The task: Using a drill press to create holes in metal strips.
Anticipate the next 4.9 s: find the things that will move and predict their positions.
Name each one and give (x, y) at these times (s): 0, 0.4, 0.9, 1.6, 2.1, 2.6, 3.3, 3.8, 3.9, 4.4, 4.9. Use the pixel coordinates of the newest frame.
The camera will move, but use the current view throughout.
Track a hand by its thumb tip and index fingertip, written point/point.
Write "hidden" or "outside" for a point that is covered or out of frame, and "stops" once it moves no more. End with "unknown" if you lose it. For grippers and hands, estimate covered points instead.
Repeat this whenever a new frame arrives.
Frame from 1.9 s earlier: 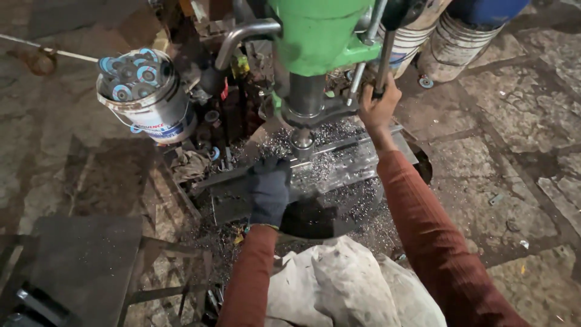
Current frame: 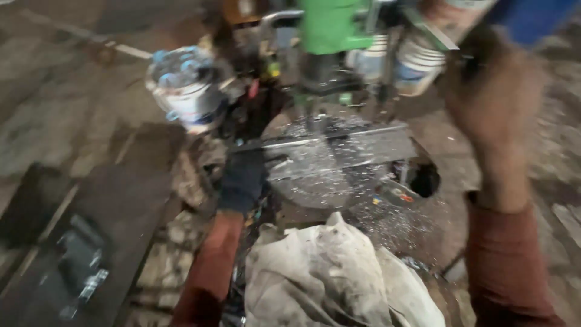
drill press feed lever with black grip: (434, 35) hidden hidden (466, 38) (481, 45) (482, 38) (452, 58) (446, 63) (445, 63) (440, 67) (436, 70)
short metal strip: hidden (62, 287) (71, 272) (292, 159) (317, 150) (315, 147) (321, 146) stops
left hand: (263, 165)/(258, 146) outside (73, 286)/(65, 290) (282, 160)/(276, 153) (306, 156)/(303, 152) (301, 157)/(301, 149) (307, 151)/(310, 145) stops

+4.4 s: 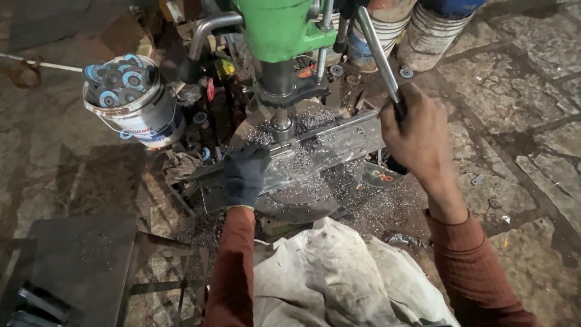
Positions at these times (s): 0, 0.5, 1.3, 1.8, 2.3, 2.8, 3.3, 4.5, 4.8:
drill press feed lever with black grip: (379, 55) (377, 58) (372, 62) (354, 56) (352, 49) (349, 58) (380, 59) (404, 36) (408, 34)
short metal strip: (278, 151) (277, 152) (277, 154) (276, 155) (276, 154) (276, 155) (275, 156) (267, 160) (270, 162)
left hand: (267, 159)/(267, 153) (266, 159)/(264, 156) (265, 159)/(264, 155) (261, 164)/(261, 159) (264, 170)/(263, 158) (265, 166)/(264, 156) (263, 162)/(260, 156) (247, 168)/(245, 165) (256, 173)/(252, 170)
right hand: (392, 105)/(399, 108) (387, 107)/(394, 113) (377, 105)/(383, 106) (344, 85)/(343, 84) (340, 72)/(346, 62) (337, 51)/(338, 49) (385, 105)/(399, 105) (429, 61)/(437, 52) (427, 63)/(438, 54)

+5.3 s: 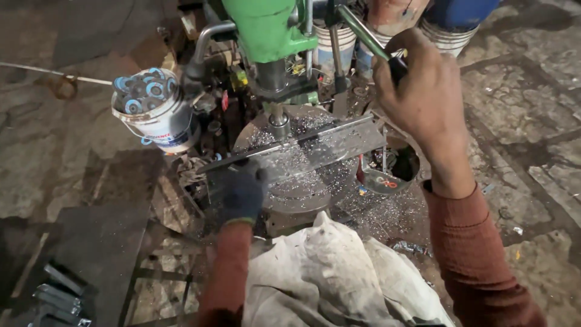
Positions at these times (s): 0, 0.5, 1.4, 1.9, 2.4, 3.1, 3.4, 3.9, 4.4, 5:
drill press feed lever with black grip: (366, 36) (365, 36) (362, 41) (362, 49) (359, 50) (360, 57) (357, 61) (358, 62) (355, 65) (351, 69)
short metal strip: (260, 173) (259, 175) (275, 150) (279, 150) (277, 153) stops
left hand: (261, 171)/(256, 168) (242, 173)/(242, 171) (265, 155)/(263, 152) (267, 157)/(266, 153) (266, 154)/(262, 153) (266, 155)/(264, 152) (266, 157)/(264, 154) (269, 159)/(266, 155) (265, 159)/(266, 155) (263, 158)/(263, 156)
right hand: (384, 60)/(395, 53) (382, 63)/(394, 54) (379, 70)/(389, 58) (376, 94)/(388, 87) (370, 88)/(389, 104) (371, 95)/(380, 110) (365, 101)/(373, 104) (367, 102)/(372, 104) (365, 106)/(371, 112) (352, 103)/(357, 108)

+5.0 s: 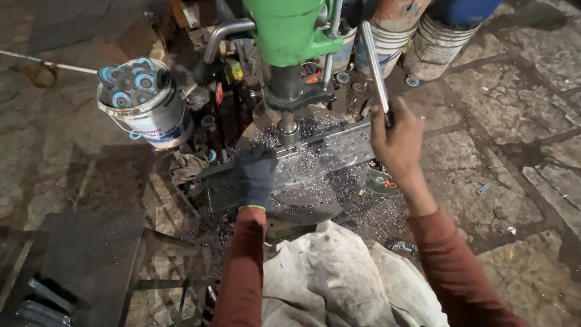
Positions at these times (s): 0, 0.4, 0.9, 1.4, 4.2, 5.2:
drill press feed lever with black grip: (376, 69) (362, 64) (360, 62) (359, 59) (421, 46) (417, 65)
short metal strip: hidden hidden hidden hidden (94, 267) (286, 162)
left hand: (269, 158)/(269, 155) (267, 164)/(269, 160) (270, 171)/(271, 162) (270, 171)/(268, 161) (113, 282)/(87, 273) (278, 172)/(276, 163)
right hand: (376, 105)/(379, 111) (353, 90)/(356, 90) (349, 81)/(351, 78) (346, 76)/(349, 73) (465, 95)/(468, 87) (429, 96)/(444, 87)

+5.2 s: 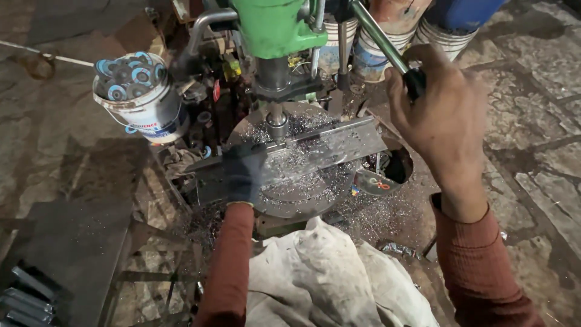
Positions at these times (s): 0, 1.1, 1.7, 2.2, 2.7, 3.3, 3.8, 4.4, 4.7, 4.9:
drill press feed lever with black grip: (381, 40) (368, 61) (364, 65) (362, 66) (361, 67) (348, 66) (348, 60) (346, 55) (344, 53) (346, 65)
right hand: (393, 71)/(407, 62) (374, 102)/(388, 109) (369, 107)/(377, 116) (365, 107)/(374, 121) (364, 107)/(369, 108) (341, 89)/(345, 95) (339, 78)/(340, 79) (335, 67)/(335, 61) (330, 62)/(331, 57) (337, 89)/(341, 89)

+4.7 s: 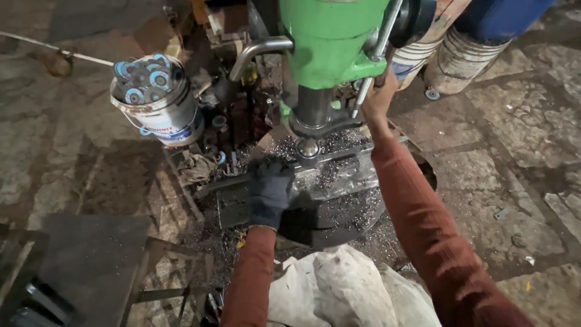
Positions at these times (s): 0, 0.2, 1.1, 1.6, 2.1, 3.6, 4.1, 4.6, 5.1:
drill press feed lever with black grip: (386, 65) (392, 79) (492, 90) (461, 63) (479, 74) (480, 89) (465, 93) (455, 98) (445, 107)
short metal strip: (302, 169) (302, 166) (292, 173) (292, 167) (251, 215) (314, 177) stops
left hand: (288, 181)/(290, 168) (285, 181)/(289, 170) (285, 179)/(278, 172) (274, 176)/(271, 171) (245, 230)/(254, 206) (300, 182)/(301, 174) (300, 179)/(296, 168) (298, 180)/(299, 172) (302, 182)/(301, 176)
right hand: (369, 73)/(370, 68) (379, 105)/(383, 105) (538, 111)/(542, 111) (492, 93)/(501, 99) (509, 108)/(517, 113) (505, 125)/(522, 136) (482, 137)/(489, 170) (462, 148)/(472, 151) (450, 155)/(454, 156)

